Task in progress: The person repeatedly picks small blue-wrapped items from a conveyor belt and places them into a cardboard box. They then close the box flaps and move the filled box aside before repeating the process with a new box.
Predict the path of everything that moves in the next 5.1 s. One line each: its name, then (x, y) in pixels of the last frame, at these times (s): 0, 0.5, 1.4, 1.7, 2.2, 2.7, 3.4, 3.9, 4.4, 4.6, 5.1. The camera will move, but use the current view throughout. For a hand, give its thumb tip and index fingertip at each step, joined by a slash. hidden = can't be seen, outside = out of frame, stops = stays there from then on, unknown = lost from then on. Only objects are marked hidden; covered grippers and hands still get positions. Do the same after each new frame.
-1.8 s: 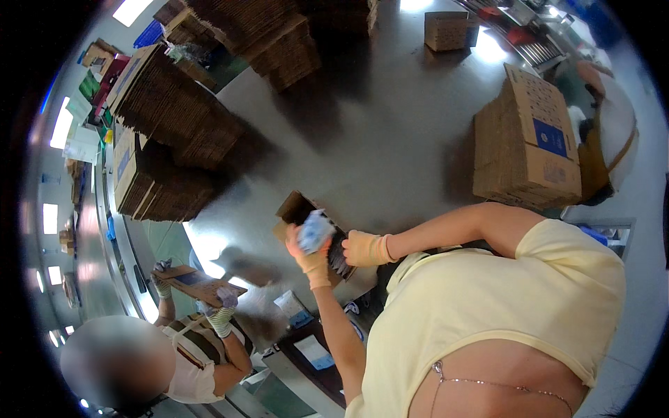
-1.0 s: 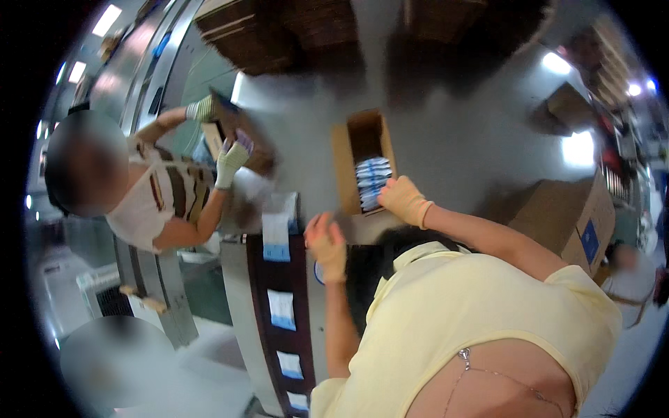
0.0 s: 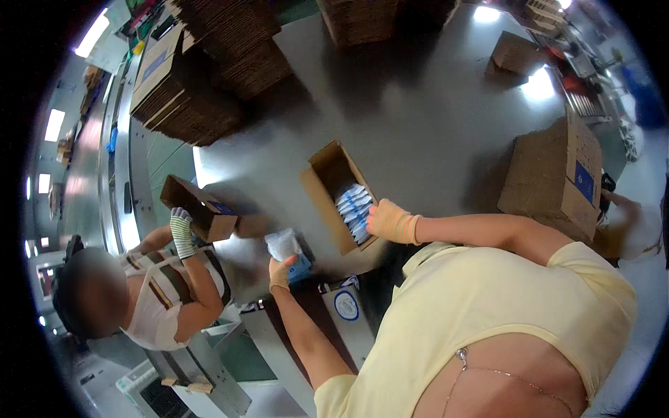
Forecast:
brown cardboard box with blue label: (340, 196) (330, 195) (423, 101) (514, 103) stops
brown cardboard box with blue label: (583, 172) (583, 172) (583, 172) (583, 172) (563, 122) (482, 79) (404, 239) (407, 214) (377, 202) (397, 207) (365, 225)
bunch of blue-and-white packets: (286, 252) (279, 193) (457, 79) hidden hidden hidden hidden hidden hidden hidden hidden
left hand: (295, 257)/(280, 255) (286, 202)/(279, 197) (321, 227)/(315, 220) (350, 163)/(347, 152) (530, 118)/(526, 110) (425, 102)/(435, 117) (375, 244)/(362, 245) (383, 208)/(378, 213) (391, 206)/(386, 203) (386, 208)/(385, 200) (372, 222)/(363, 230)
right hand: (381, 228)/(382, 229) (374, 229)/(375, 228) (427, 141)/(433, 140) (454, 59)/(463, 56) (568, 150)/(578, 167) (515, 131)/(540, 124) (439, 231)/(423, 224) (435, 181)/(421, 176) (440, 200)/(433, 169) (445, 215)/(433, 205) (414, 245)/(413, 245)

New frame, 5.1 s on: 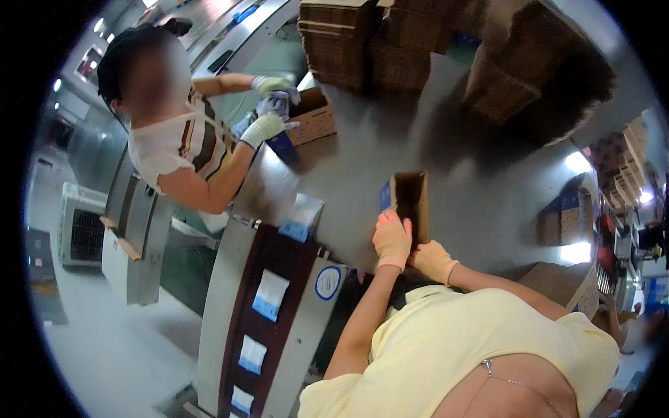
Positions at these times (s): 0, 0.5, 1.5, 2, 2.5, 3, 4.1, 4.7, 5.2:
brown cardboard box with blue label: (406, 209) (420, 213) (435, 202) (440, 203) (430, 191) (422, 181) (448, 166) (402, 168) (411, 186)
left hand: (408, 215)/(394, 217) (401, 229)/(388, 204) (351, 287)/(346, 281) (351, 283)/(347, 278) (339, 274)/(333, 268) (335, 264)/(328, 257) (399, 187)/(399, 176) (333, 261)/(325, 254) (337, 274)/(330, 266)
right hand: (420, 263)/(418, 263) (430, 265)/(426, 262) (433, 254)/(431, 249) (433, 252)/(431, 246) (422, 242)/(423, 239) (417, 228)/(416, 225) (422, 199)/(426, 198) (406, 220)/(405, 218) (414, 237)/(413, 231)

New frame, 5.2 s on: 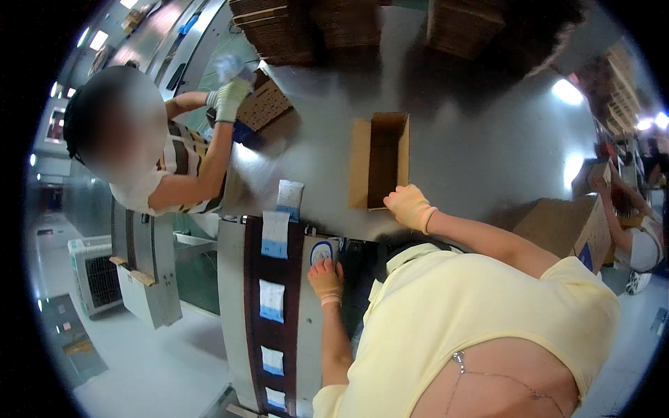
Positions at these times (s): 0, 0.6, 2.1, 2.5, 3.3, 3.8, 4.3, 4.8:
brown cardboard box with blue label: (380, 162) (386, 164) (364, 147) (347, 138) (342, 164) (373, 167) stops
bunch of blue-and-white packets: hidden (271, 309) (327, 163) (348, 141) (366, 178) (376, 197) (373, 192) (379, 190)
bunch of blue-and-white packets: hidden hidden hidden hidden hidden (269, 355) (259, 269) (308, 181)
left hand: (337, 265)/(328, 260) (292, 303)/(287, 298) (328, 180)/(320, 163) (356, 162)/(347, 137) (363, 180)/(362, 180) (264, 323)/(259, 318) (257, 271)/(252, 272) (306, 192)/(297, 182)
right hand: (397, 211)/(394, 206) (400, 215)/(399, 210) (388, 198)/(385, 195) (370, 188)/(369, 186) (368, 213)/(365, 211) (390, 213)/(385, 210) stops

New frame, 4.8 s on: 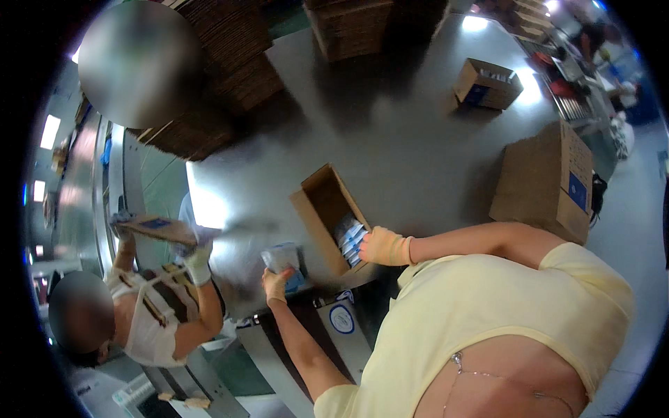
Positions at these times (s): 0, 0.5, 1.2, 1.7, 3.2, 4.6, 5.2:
brown cardboard box with blue label: (331, 220) (323, 211) (312, 220) (327, 235) (342, 219) (316, 201) (318, 199)
bunch of blue-and-white packets: (352, 241) (338, 234) (325, 244) (345, 248) (360, 237) hidden hidden
bunch of blue-and-white packets: (283, 264) (257, 242) (318, 217) (334, 228) (348, 215) (322, 205) hidden
bunch of blue-and-white packets: hidden hidden hidden hidden (347, 406) (252, 210) (291, 169)
left hand: (288, 274)/(274, 268) (272, 246)/(257, 239) (309, 196)/(297, 190) (341, 268)/(331, 258) (353, 409)/(334, 412) (268, 209)/(251, 195) (295, 196)/(277, 175)
right hand: (369, 256)/(368, 256) (354, 252)/(354, 252) (346, 253)/(345, 251) (367, 252)/(364, 253) (382, 243)/(377, 240) (347, 242)/(342, 242) (333, 242)/(333, 240)

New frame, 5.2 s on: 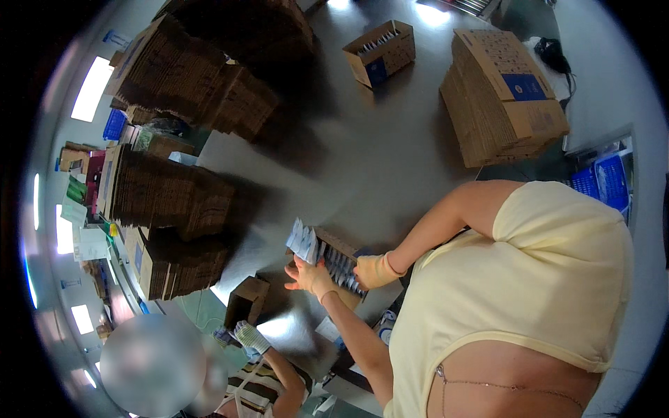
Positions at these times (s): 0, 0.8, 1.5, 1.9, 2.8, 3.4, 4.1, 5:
brown cardboard box with blue label: (332, 265) (330, 234) (436, 18) outside outside hidden hidden hidden
brown cardboard box with blue label: (514, 82) (514, 82) (514, 82) (514, 82) (321, 104) (323, 227) (386, 267) (393, 242)
bunch of blue-and-white packets: (304, 242) (310, 223) hidden hidden hidden hidden hidden hidden
left hand: (320, 262)/(296, 254) (311, 246)/(303, 235) (343, 230)/(342, 222) (396, 134)/(394, 122) (336, 157)/(345, 151) (351, 262)/(358, 244) (377, 301)/(367, 310) (383, 259)/(387, 248)
right hand: (370, 283)/(369, 281) (358, 273)/(361, 268) (412, 37)/(416, 30) (509, 57)/(520, 56) (381, 120)/(400, 87) (367, 205)/(353, 172) (426, 249)/(411, 255) (440, 232)/(420, 230)

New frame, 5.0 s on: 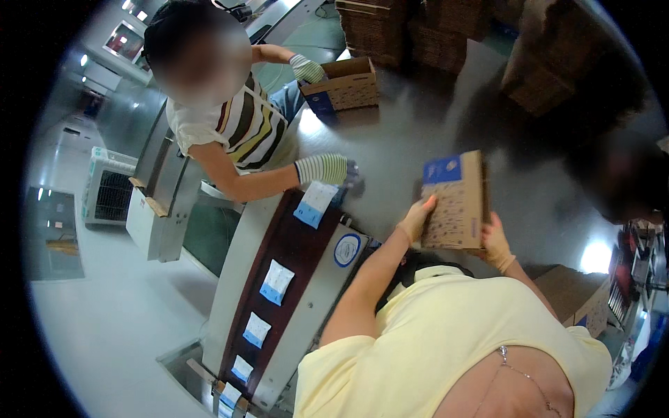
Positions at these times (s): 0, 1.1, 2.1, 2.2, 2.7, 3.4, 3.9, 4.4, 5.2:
brown cardboard box with blue label: (455, 202) (417, 175) (432, 177) (434, 180) (456, 184) stops
left hand: (437, 194)/(442, 199) (407, 176)/(396, 163) (357, 238)/(352, 236) (351, 247)/(346, 244) (359, 251)/(353, 247) (360, 256)/(355, 251) (360, 261)/(354, 255) (362, 252)/(356, 246) (299, 281)/(294, 274)
right hand: (469, 247)/(468, 227) (429, 225)/(430, 224) (437, 227)/(435, 224) (437, 230)/(435, 226) (445, 234)/(444, 230) stops

